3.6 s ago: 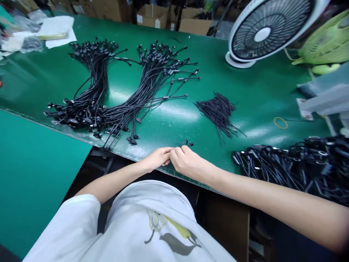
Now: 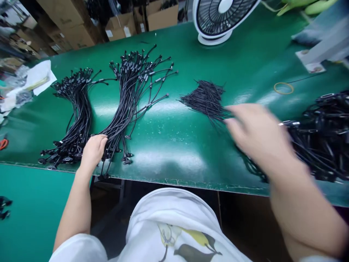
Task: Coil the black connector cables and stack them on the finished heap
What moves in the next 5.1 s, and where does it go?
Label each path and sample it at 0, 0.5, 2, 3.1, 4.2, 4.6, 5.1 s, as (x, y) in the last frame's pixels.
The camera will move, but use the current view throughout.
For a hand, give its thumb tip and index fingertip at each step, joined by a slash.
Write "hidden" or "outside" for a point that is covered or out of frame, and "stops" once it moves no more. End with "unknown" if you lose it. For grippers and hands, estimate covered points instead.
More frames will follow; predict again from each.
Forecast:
black connector cable: hidden (97, 103) (139, 137) (165, 164) (180, 161) (183, 155) (171, 146)
left hand: (106, 139)/(108, 140) (89, 142)/(93, 145) (103, 147)/(113, 144) (164, 168)/(163, 179) (178, 165)/(180, 170) (181, 158)/(178, 165) (172, 150)/(175, 149)
right hand: (223, 123)/(213, 123) (98, 75)/(92, 73) (194, 145)/(188, 136) (169, 143)/(166, 149) (179, 135)/(181, 144) (187, 129)/(183, 136) (213, 125)/(213, 126)

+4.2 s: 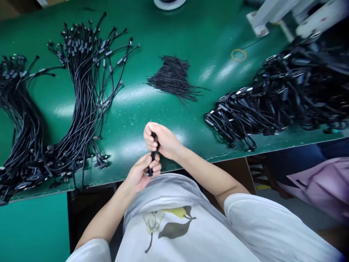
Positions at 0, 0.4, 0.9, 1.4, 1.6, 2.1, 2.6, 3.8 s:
black connector cable: (153, 154) (156, 145) (143, 139) (150, 142) (151, 149) (150, 148) (142, 144) (146, 151)
black twist tie: hidden hidden (182, 103) hidden hidden hidden (143, 146) (147, 151)
left hand: (153, 157)/(157, 161) (155, 149)/(155, 155) (144, 144)/(149, 141) (146, 152)/(150, 154) (148, 160)/(147, 164) (146, 159)/(150, 148) (143, 160)/(152, 163) (147, 153)/(151, 142)
right hand: (147, 126)/(150, 135) (155, 117)/(153, 125) (181, 107)/(182, 107) (145, 159)/(144, 156) (145, 167)/(148, 162) (148, 160)/(149, 160) (141, 144)/(149, 149) (147, 149)/(150, 152)

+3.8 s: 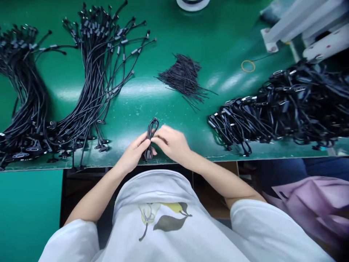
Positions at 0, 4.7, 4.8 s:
black connector cable: hidden (75, 87) (110, 143)
left hand: (152, 139)/(155, 131) (22, 141)/(41, 132) (87, 139)/(97, 132)
right hand: (152, 136)/(154, 140) (165, 125)/(164, 132) (142, 163)/(148, 164)

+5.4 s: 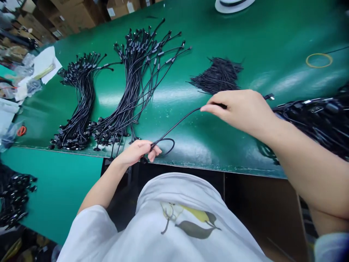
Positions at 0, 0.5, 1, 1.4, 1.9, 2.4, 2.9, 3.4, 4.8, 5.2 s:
black connector cable: (174, 127) (175, 126) (155, 116) (171, 138) (172, 141) (180, 150) (184, 148) (189, 147) (177, 130) (174, 143)
left hand: (151, 145)/(160, 153) (155, 137)/(166, 139) (120, 123)/(131, 118) (172, 145)/(175, 148) (167, 141)/(164, 155) (179, 151)/(175, 163) (184, 148)/(185, 157) (188, 145)/(190, 158) (175, 135)/(179, 135) (176, 149)/(174, 153)
right hand: (202, 108)/(209, 109) (204, 115)/(208, 121) (216, 127)/(208, 122) (175, 148)/(179, 147) (179, 126)/(179, 134) (182, 121)/(180, 131) (194, 109)/(178, 130) (205, 109)/(193, 128) (180, 142)/(178, 144) (176, 151)/(172, 148)

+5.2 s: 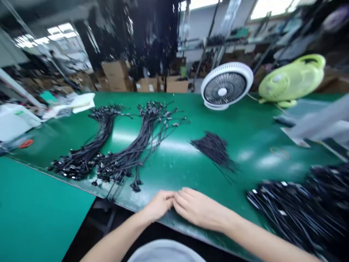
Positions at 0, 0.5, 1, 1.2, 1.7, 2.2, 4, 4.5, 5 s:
black connector cable: (176, 194) (171, 212) (174, 185) (184, 184) (178, 195) (184, 185) (255, 186) hidden hidden
left hand: (178, 202)/(175, 207) (182, 209)/(178, 209) (176, 190)/(178, 187) (177, 193)/(187, 195) (172, 180)/(186, 200) (188, 188)/(190, 185) (168, 182)/(168, 164) unknown
right hand: (179, 204)/(174, 200) (183, 207)/(183, 205) (179, 182)/(183, 191) (184, 185)/(186, 196) (183, 188)/(185, 201) (191, 188)/(188, 184) (269, 201)/(264, 186) (326, 197)/(325, 185) (166, 121)/(166, 120)

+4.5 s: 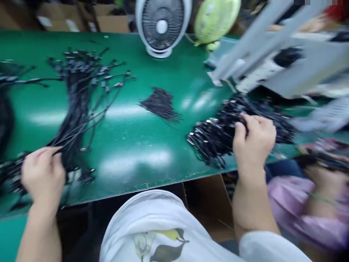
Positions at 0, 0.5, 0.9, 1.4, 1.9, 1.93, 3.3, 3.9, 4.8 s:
black connector cable: hidden (63, 127) (53, 143) (107, 164) (114, 169) (117, 168) (129, 172) (137, 176) (141, 172)
right hand: (228, 123)/(228, 114) (75, 82)/(84, 82) (133, 136)/(129, 133) (143, 141)/(143, 137) (135, 184)/(135, 183) (130, 185)/(131, 183) (122, 167)/(124, 160) (131, 161)/(126, 164) (129, 150)/(131, 158)

